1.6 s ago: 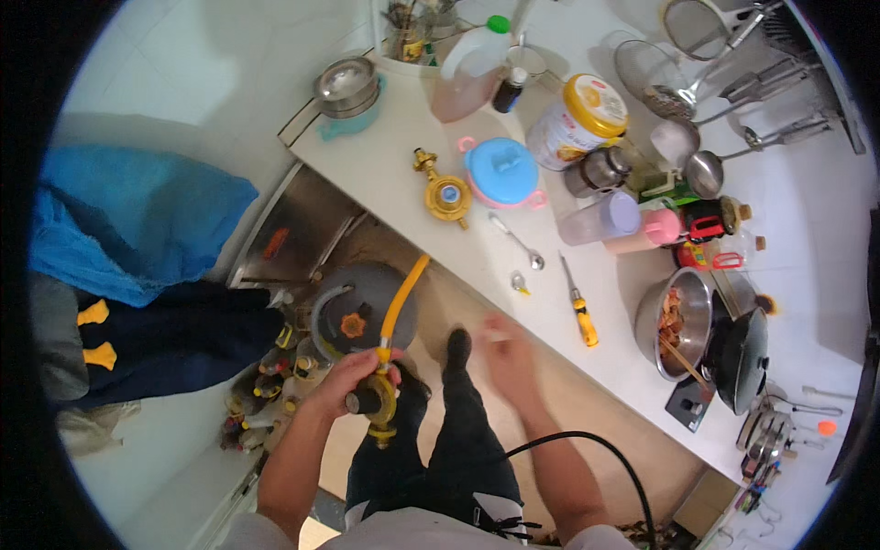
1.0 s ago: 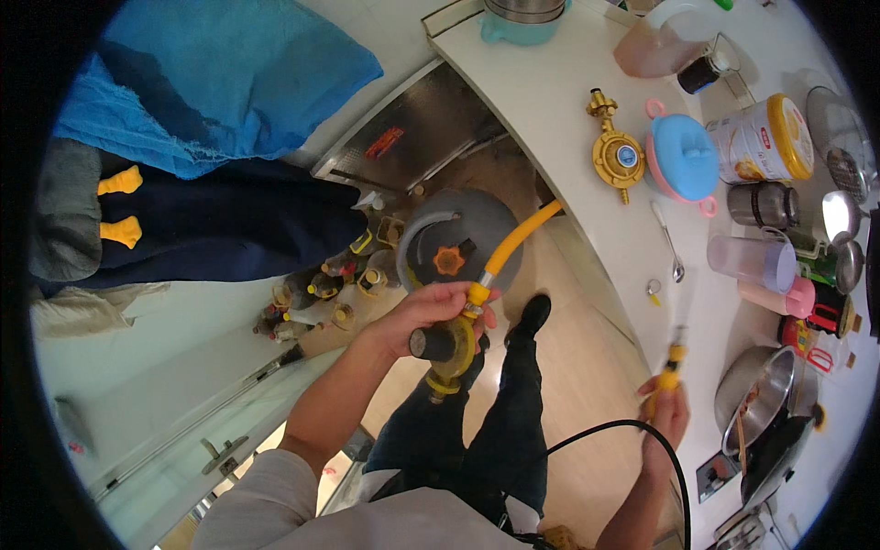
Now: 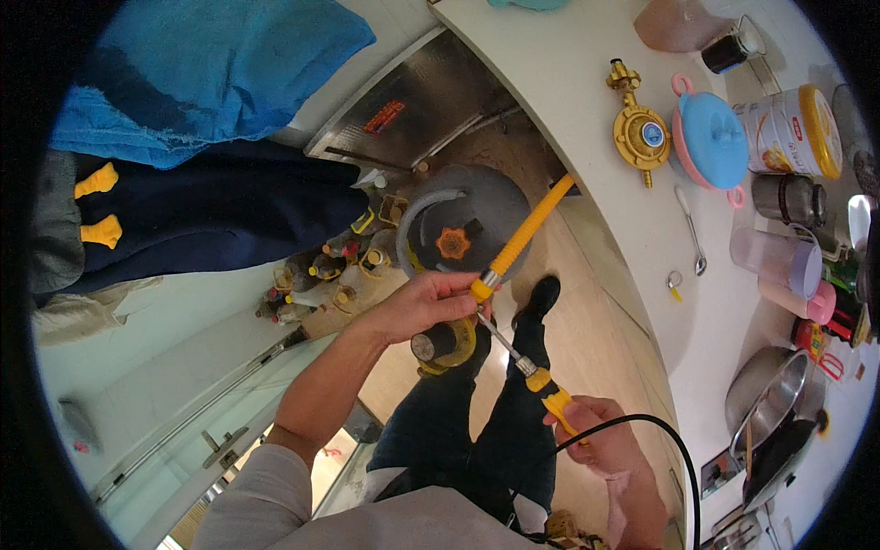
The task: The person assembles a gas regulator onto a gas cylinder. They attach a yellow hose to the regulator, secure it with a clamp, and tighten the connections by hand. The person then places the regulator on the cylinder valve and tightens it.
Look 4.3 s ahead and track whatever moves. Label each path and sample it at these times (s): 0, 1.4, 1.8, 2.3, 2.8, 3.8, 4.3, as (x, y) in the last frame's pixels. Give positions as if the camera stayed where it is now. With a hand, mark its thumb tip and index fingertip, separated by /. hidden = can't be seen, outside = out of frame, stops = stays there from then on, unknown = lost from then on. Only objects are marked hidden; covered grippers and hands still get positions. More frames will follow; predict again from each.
yellow-handled screwdriver: (536, 378) (544, 362) (544, 368) (545, 359) (548, 353) stops
right hand: (563, 401)/(547, 417) (556, 390)/(562, 378) (553, 386)/(549, 392) (552, 387)/(560, 380) (548, 381)/(562, 362) (551, 379)/(563, 352) (549, 372)/(556, 352)

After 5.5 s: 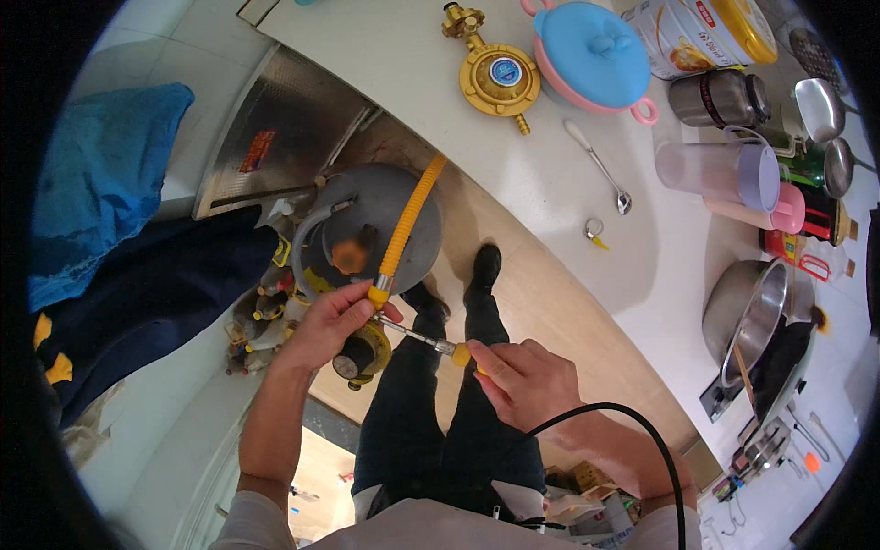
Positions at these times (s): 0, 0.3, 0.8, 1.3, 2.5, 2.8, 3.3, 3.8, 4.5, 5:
old olive-yellow gas regulator with black cap: (362, 355) (367, 359) (371, 356) (374, 357) (381, 355) (380, 352) (379, 351) (379, 354) (377, 356) (371, 357)
yellow gas hose: (406, 224) (420, 232) (423, 231) (424, 230) (424, 230) (420, 223) (421, 223) (416, 226) (421, 222) (423, 228)
yellow-handled screwdriver: (458, 355) (465, 367) (469, 366) (468, 364) (474, 359) (469, 349) (471, 354) (465, 375) (608, 344) (675, 286)
left hand: (377, 301)/(394, 289) (386, 309)/(401, 297) (388, 305)/(407, 295) (385, 303)/(408, 291) stops
right hand: (481, 382)/(475, 344) (476, 378)/(468, 383) (475, 388)/(470, 379) (478, 378)/(483, 371) (488, 379)/(485, 359) (494, 365)/(485, 335) (484, 378)/(485, 346) (468, 394)/(468, 378) (599, 351)/(608, 328) (670, 301)/(688, 283)

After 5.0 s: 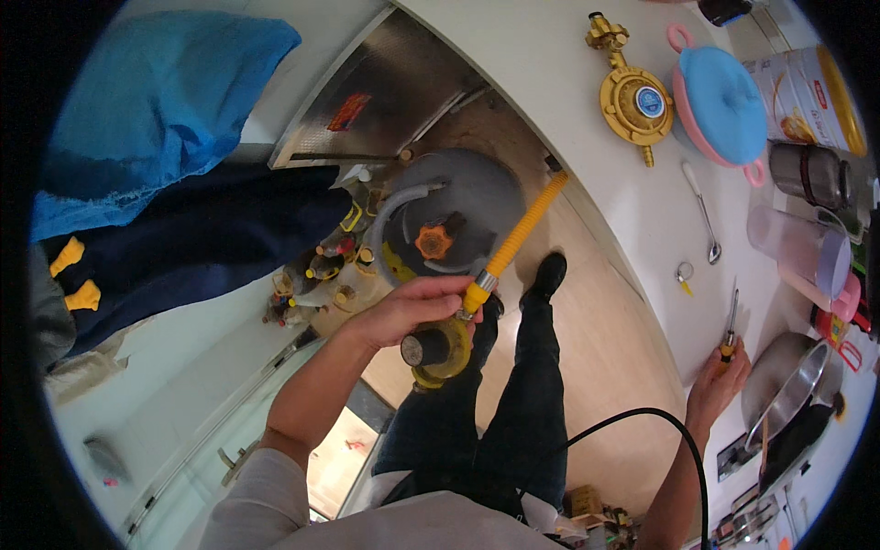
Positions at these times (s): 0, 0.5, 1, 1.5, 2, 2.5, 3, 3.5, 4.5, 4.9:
old olive-yellow gas regulator with black cap: (437, 351) (425, 363) (437, 329) (410, 330) (413, 313) (339, 259) (352, 254) (340, 269) (368, 262) (370, 271)
yellow gas hose: (520, 232) (539, 239) (536, 245) (527, 230) (527, 214) (466, 232) (499, 239) (489, 176) stops
yellow-handled screwdriver: (729, 341) (712, 360) stops
left hand: (462, 303)/(488, 286) (457, 362)/(480, 324) (447, 358)/(443, 334) (448, 336)/(432, 318) (411, 358)/(329, 303) (302, 295)/(314, 217) (332, 261)/(341, 230) (320, 248)/(337, 256) (385, 260)/(365, 242) (366, 241)/(372, 257)
right hand: (721, 354)/(741, 341) (479, 325)/(473, 303) (468, 329)/(480, 308) (463, 329)/(480, 300) (457, 309)/(480, 286) (412, 278)/(438, 278) (433, 291)/(455, 284) (434, 251)/(431, 231) (435, 298)/(448, 283) (428, 242)/(435, 228)

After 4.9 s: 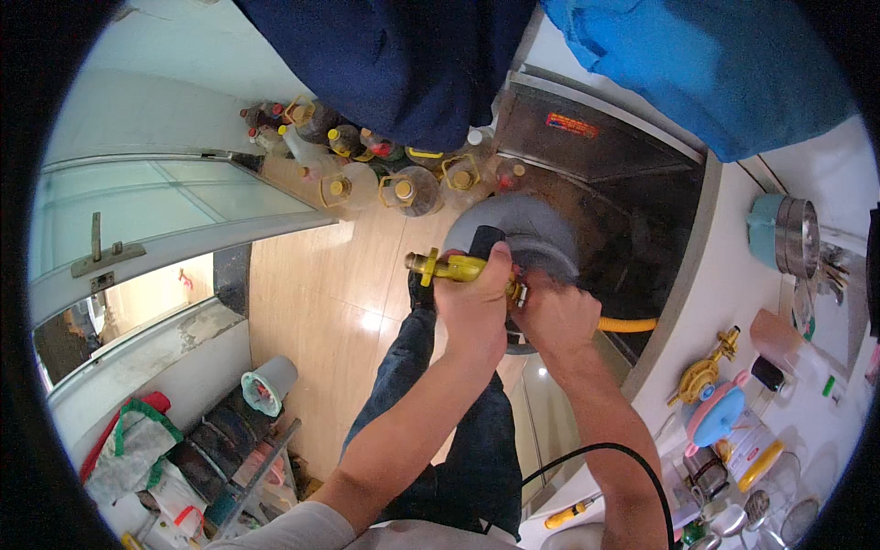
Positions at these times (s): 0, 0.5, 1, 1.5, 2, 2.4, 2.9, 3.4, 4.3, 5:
old olive-yellow gas regulator with black cap: (467, 264) (496, 264) (467, 255) (485, 251) (513, 289) (499, 259) (497, 253) (500, 243) (501, 246) (466, 329)
yellow gas hose: (609, 324) (594, 339) (612, 311) (612, 332) (546, 334) (552, 306) (627, 318) (628, 312) (626, 319) (615, 332)
left hand: (500, 247)/(479, 255) (523, 295)/(497, 235) (511, 242)/(472, 238) (517, 261)/(483, 229) (531, 336)/(511, 252) (532, 290)/(491, 227) (534, 279)/(492, 223) (533, 261)/(495, 218) (527, 269)/(494, 219) (398, 394)/(413, 262)
right hand: (518, 291)/(533, 288) (504, 346)/(525, 336) (510, 289)/(528, 275) (510, 304)/(518, 293) (510, 355)/(521, 358) (513, 309)/(515, 293) (520, 302)/(535, 277) (530, 298)/(544, 276) (515, 312)/(529, 284) (508, 349)/(522, 335)

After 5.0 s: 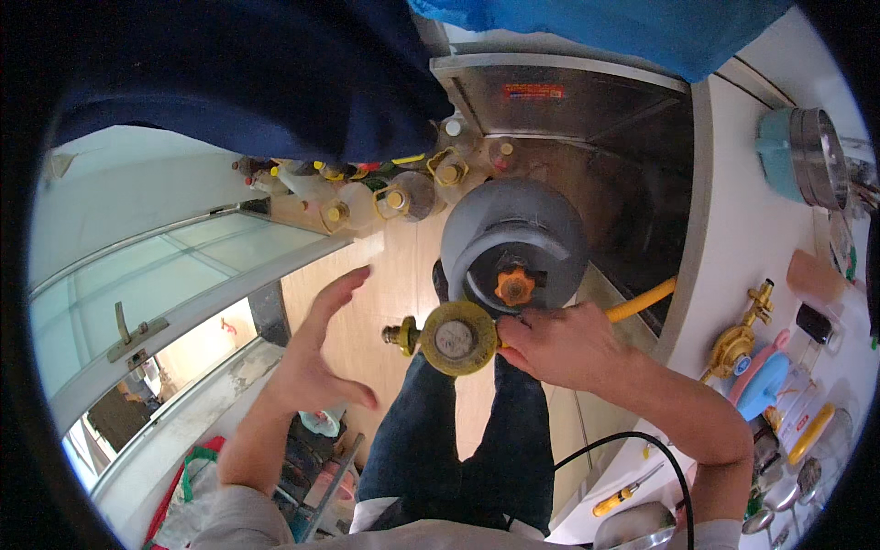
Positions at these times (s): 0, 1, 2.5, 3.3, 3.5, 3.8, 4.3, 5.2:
old olive-yellow gas regulator with black cap: (455, 338) (418, 418) (399, 367) (396, 369) (394, 373) (393, 404) (413, 432) (388, 447)
yellow gas hose: (620, 312) (618, 351) (610, 359) (608, 364) (606, 367) stops
left hand: (387, 417)/(379, 286) (462, 426)/(441, 423) (440, 388)/(446, 368) (435, 390)/(443, 372) (430, 396)/(439, 379) (422, 420)/(429, 395) (435, 453)/(421, 429) (445, 449)/(424, 468)
right hand: (504, 350)/(516, 333) (496, 394)/(503, 383) (472, 416)/(489, 394) (471, 428)/(484, 410) (468, 432)/(483, 412) (463, 434)/(483, 412) (465, 441)/(480, 422) (463, 455)/(477, 433)

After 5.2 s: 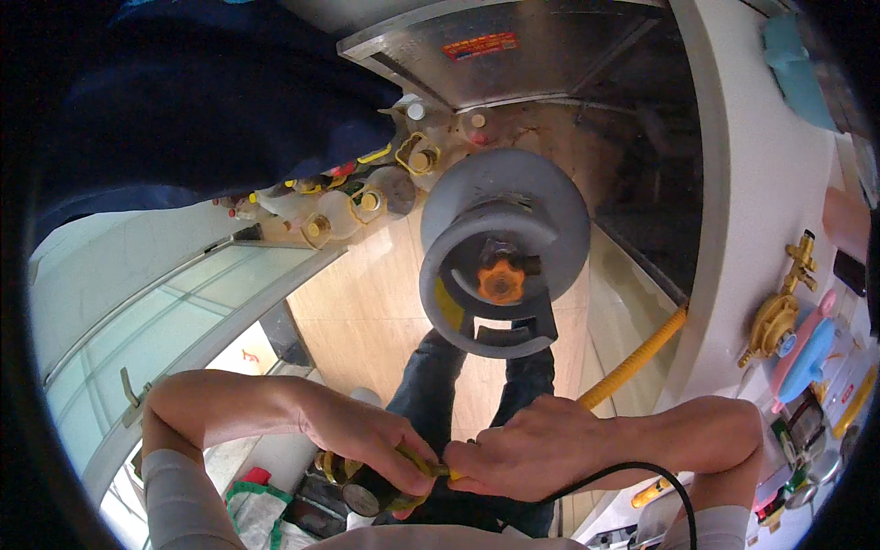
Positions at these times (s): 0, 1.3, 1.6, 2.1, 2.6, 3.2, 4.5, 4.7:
old olive-yellow gas regulator with black cap: (384, 481) (767, 181) (758, 158) (807, 188) stops
yellow gas hose: (619, 374) (627, 323) (625, 324) (634, 341) (628, 355) (646, 365) (651, 378) (663, 358)
shiny brass gas regulator with blue label: (775, 319) (775, 319) (775, 319) (775, 319) (775, 319) (775, 319) (613, 359) (444, 359)
left hand: (432, 491)/(419, 504) (822, 179)/(791, 174) (810, 176)/(778, 158) (819, 136)/(798, 115) (742, 150)/(738, 224) (757, 309)/(783, 280) (577, 405)/(634, 295) (453, 422)/(438, 298)
right hand: (458, 490)/(475, 461) (493, 389)/(517, 365) (498, 390)/(519, 366) (522, 411)/(539, 374) (542, 414)/(552, 387) (569, 424)/(570, 412) (566, 443)/(562, 431) (573, 418)/(572, 396)

